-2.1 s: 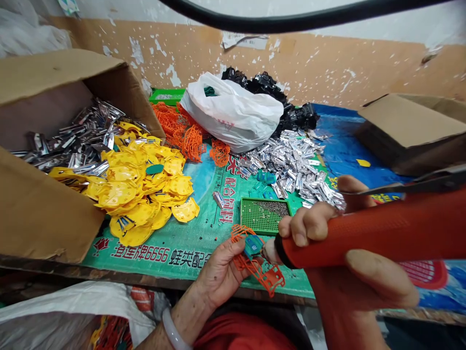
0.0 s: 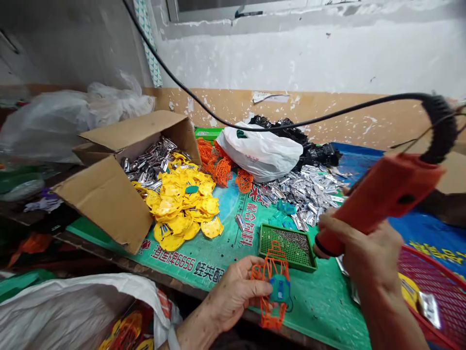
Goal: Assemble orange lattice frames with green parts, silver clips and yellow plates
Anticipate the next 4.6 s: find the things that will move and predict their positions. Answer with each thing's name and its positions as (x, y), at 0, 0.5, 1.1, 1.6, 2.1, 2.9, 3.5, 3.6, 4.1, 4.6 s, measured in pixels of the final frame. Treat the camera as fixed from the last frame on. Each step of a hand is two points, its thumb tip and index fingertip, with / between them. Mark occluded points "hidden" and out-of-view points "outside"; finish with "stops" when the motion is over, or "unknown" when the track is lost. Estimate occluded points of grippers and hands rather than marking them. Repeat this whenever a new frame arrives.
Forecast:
orange electric screwdriver: (361, 196) (358, 176) stops
orange lattice frame with green part: (273, 285) (219, 265) (214, 255) (231, 260) (237, 254) (235, 257) (262, 256) (265, 256) (274, 263) (279, 272)
silver clip: (240, 223) (240, 223) (247, 231) (258, 244) (262, 255) (258, 260) (267, 260) (268, 264) (276, 284) (289, 302)
left hand: (275, 291)/(270, 271) (220, 258)/(215, 254) (215, 256)/(218, 246) (229, 258)/(234, 247) (235, 262)/(235, 248) (245, 264)/(244, 254) (264, 268)/(273, 256) (265, 269)/(271, 256) (271, 290)/(281, 279) (273, 303)/(287, 294)

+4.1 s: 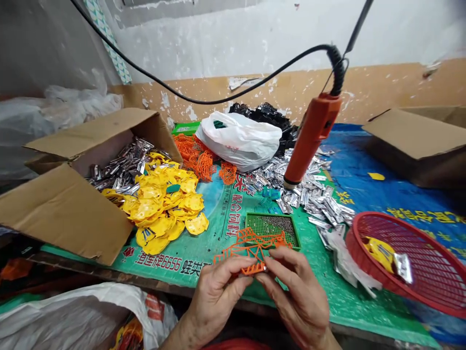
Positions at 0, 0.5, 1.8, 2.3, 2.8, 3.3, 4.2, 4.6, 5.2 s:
orange lattice frame with green part: (251, 251) (257, 259) (260, 262) (258, 262) (261, 262) (262, 260) (263, 261) (262, 261) (256, 259)
silver clip: (255, 271) (269, 287) hidden hidden hidden hidden hidden hidden hidden
left hand: (250, 278)/(259, 266) (253, 291)/(264, 279) (250, 287)/(261, 282) (248, 285)/(259, 283) (245, 285)/(258, 274) (245, 284)/(256, 274) (246, 284)/(258, 271) (248, 284)/(259, 276) (245, 278)/(254, 286)
right hand: (267, 274)/(263, 262) (279, 287)/(272, 280) (282, 289)/(275, 286) (274, 285)/(268, 280) (282, 286)/(271, 280) (280, 284)/(269, 278) (276, 286)/(268, 279) (276, 286)/(268, 281) (269, 281)/(264, 281)

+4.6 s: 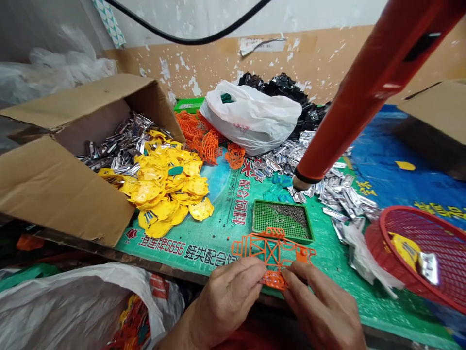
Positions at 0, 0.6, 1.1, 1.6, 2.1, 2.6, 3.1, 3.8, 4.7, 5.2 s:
orange electric screwdriver: (368, 86) (368, 86) (368, 86) (368, 86) (368, 86) (368, 86) (368, 86) (313, 115) (300, 152) (298, 153)
orange lattice frame with green part: (273, 255) (266, 252) (261, 251) (258, 268) outside (280, 332) (240, 269) (232, 239) (235, 232) (235, 230)
silver clip: hidden hidden hidden (266, 295) outside (272, 347) (239, 253) (230, 234) (234, 228) (233, 225)
left hand: (258, 279)/(270, 272) (254, 272)/(263, 280) (255, 277)/(264, 285) (250, 301)/(266, 309) outside outside (250, 263)/(254, 260) (236, 241)/(241, 249) (240, 234)/(242, 243) (241, 230)/(242, 234)
right hand: (289, 283)/(279, 275) (281, 277)/(275, 276) (274, 278)/(269, 276) (268, 302)/(269, 288) outside (272, 343)/(278, 322) (348, 192)/(375, 153) (266, 153)/(276, 134) (266, 170)/(272, 165) (263, 172)/(271, 167)

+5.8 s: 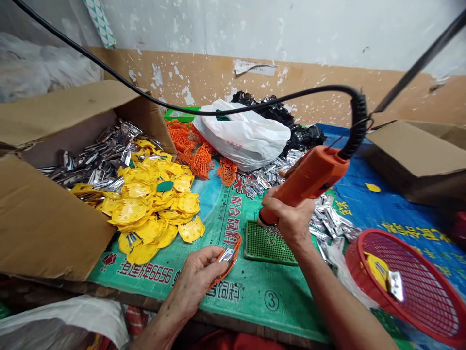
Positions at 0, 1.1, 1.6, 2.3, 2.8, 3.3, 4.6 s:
orange electric screwdriver: (303, 184) (308, 187) (308, 192) (311, 191) (307, 192) (304, 191) (377, 254)
orange lattice frame with green part: (229, 261) (230, 262) (232, 262) (233, 262) (234, 262) (240, 275) (246, 302)
silver clip: (226, 256) (228, 257) (230, 257) (231, 257) (231, 257) (235, 271) (250, 289)
left hand: (231, 262)/(234, 262) (234, 263)/(236, 261) (236, 263)/(237, 261) (236, 263)/(238, 262) (236, 264)/(238, 264) (241, 276)/(242, 279) (262, 299)/(256, 300)
right hand: (264, 197)/(271, 197) (265, 202)/(272, 205) (267, 206)/(274, 206) (268, 206)/(278, 209) (265, 206)/(274, 210) (263, 207)/(271, 212) (285, 278)/(305, 211)

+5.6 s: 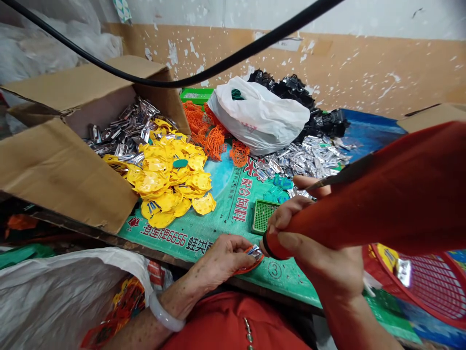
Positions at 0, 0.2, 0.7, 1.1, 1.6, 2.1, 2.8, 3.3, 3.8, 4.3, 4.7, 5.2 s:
orange electric screwdriver: (379, 199) (381, 203) (376, 196) (370, 204) (364, 208) (371, 200) (369, 205) (381, 209) (427, 185) outside (397, 228) (379, 241)
orange lattice frame with green part: (251, 262) (252, 266) (246, 263) (247, 276) (248, 276) (250, 273) (246, 273) (245, 273) (284, 270) outside (270, 317) (257, 296)
silver clip: (254, 252) (254, 255) (252, 249) (249, 257) (248, 256) (251, 258) (254, 255) (251, 254) (278, 272) (272, 292) (266, 308) (255, 284)
left hand: (263, 262)/(259, 265) (262, 264)/(259, 265) (257, 260)/(259, 259) (250, 265)/(253, 260) (249, 262)/(252, 259) (256, 264)/(263, 242) (258, 259)/(261, 253) (255, 258)/(256, 254) (281, 288)/(287, 299) outside (278, 323)/(273, 298) (261, 294)/(257, 264)
right hand: (275, 231)/(285, 210) (273, 232)/(284, 207) (285, 224)/(309, 177) (298, 229)/(323, 179) (315, 234)/(326, 179) (308, 224)/(322, 174) (313, 232)/(323, 178) (325, 236)/(334, 178) (347, 224)/(354, 209) (453, 265)/(465, 226) (330, 261)/(340, 251) (308, 259)/(320, 253)

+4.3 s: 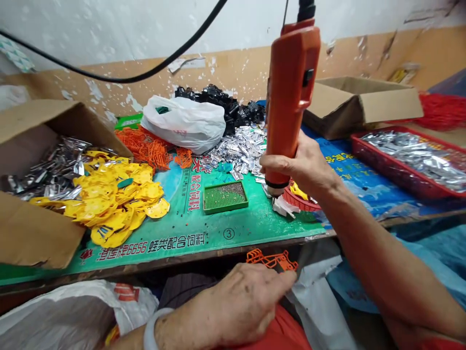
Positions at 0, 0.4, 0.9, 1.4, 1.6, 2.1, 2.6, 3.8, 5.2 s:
orange electric screwdriver: (289, 105) (254, 157) (259, 171) (263, 153) (261, 122) (246, 124) (240, 125) (247, 138) (236, 143)
orange lattice frame with green part: (272, 262) (214, 258) (206, 252) (212, 238) (219, 233) (209, 245) (209, 235) (214, 222) (202, 243)
silver clip: (211, 240) (210, 253) (204, 244) (211, 234) (219, 228) (214, 223) (211, 219) (214, 221) (206, 227)
left hand: (273, 302)/(303, 294) (216, 257)/(218, 247) (206, 247)/(207, 232) (213, 242)/(223, 240) (222, 237)/(230, 238) (223, 229)/(229, 230) (219, 225)/(224, 232) (218, 230)/(228, 231) (216, 227)/(210, 234)
right hand: (257, 159)/(268, 140) (231, 195)/(240, 188) (228, 204)/(238, 198) (222, 199)/(232, 195) (211, 192)/(221, 188) (198, 194)/(207, 191) (196, 192)/(204, 187) (201, 191)/(211, 191) (201, 193)/(206, 186)

